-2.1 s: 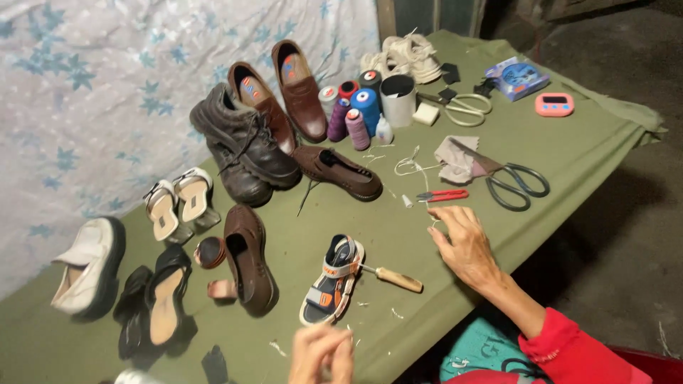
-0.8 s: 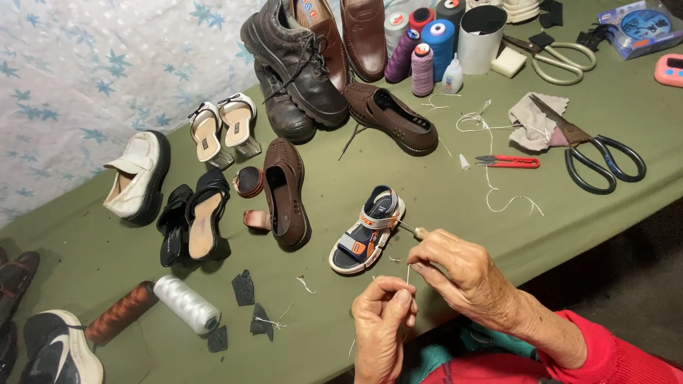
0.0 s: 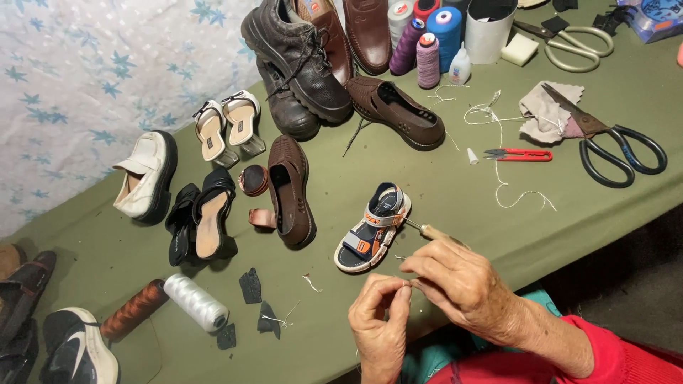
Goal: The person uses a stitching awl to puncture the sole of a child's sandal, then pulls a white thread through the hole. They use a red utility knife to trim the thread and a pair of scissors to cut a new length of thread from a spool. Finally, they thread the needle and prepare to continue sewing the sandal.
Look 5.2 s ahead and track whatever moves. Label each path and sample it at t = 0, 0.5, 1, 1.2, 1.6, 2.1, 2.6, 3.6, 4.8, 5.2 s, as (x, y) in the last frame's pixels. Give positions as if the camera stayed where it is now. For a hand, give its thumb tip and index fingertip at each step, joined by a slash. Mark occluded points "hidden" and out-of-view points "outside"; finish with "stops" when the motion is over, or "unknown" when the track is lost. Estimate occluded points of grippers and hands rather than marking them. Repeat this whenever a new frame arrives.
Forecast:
short piece of white thread: (410, 284) (406, 284) (403, 286) (405, 289) (415, 304) (401, 288) (403, 284) (396, 279) stops
left hand: (406, 287)/(410, 291) (405, 284)/(409, 289) (397, 283)/(403, 291) (409, 290)/(411, 301) (416, 303)/(419, 308) (400, 287)/(406, 293) (399, 281)/(406, 289) (393, 280)/(394, 283) (385, 281)/(389, 287) (389, 282)/(394, 277)
right hand: (417, 278)/(404, 268) (413, 280)/(414, 281) (411, 283)/(402, 266) (409, 285)/(402, 281) (407, 280)/(417, 290) (407, 276)/(410, 283) (406, 271)/(410, 279) (401, 273)/(405, 281) (402, 280)/(396, 280) (402, 276)/(399, 274)

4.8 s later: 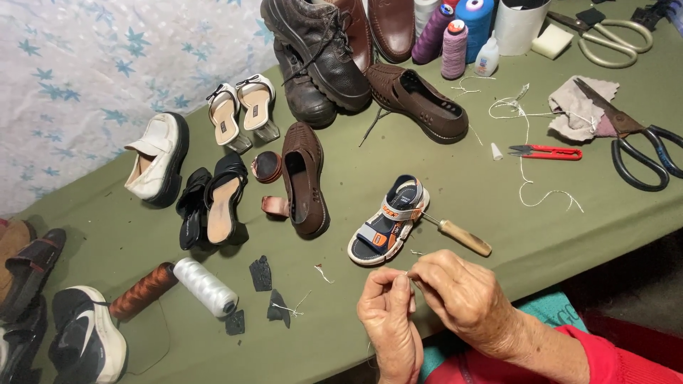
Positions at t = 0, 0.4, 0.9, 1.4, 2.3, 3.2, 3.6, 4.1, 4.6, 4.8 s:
short piece of white thread: (410, 278) (412, 273) (415, 270) (418, 272) (424, 275) (427, 276) (426, 277) (424, 280) (419, 284) (418, 283)
left hand: (403, 275)/(406, 282) (406, 276)/(411, 272) (413, 280)/(414, 270) (417, 280)/(416, 281) (420, 289)/(428, 287) (420, 287)/(425, 288) (416, 286)/(413, 275) (417, 279)/(418, 279) (410, 283)/(412, 285) (409, 284)/(411, 286)
right hand: (423, 276)/(416, 275) (423, 272)/(420, 269) (428, 265)/(423, 266) (423, 262)/(425, 271) (431, 263)/(428, 267) (431, 277)/(428, 271) (430, 271)/(432, 275) (430, 275)/(428, 280) (424, 282)/(422, 289) (424, 280)/(424, 290)

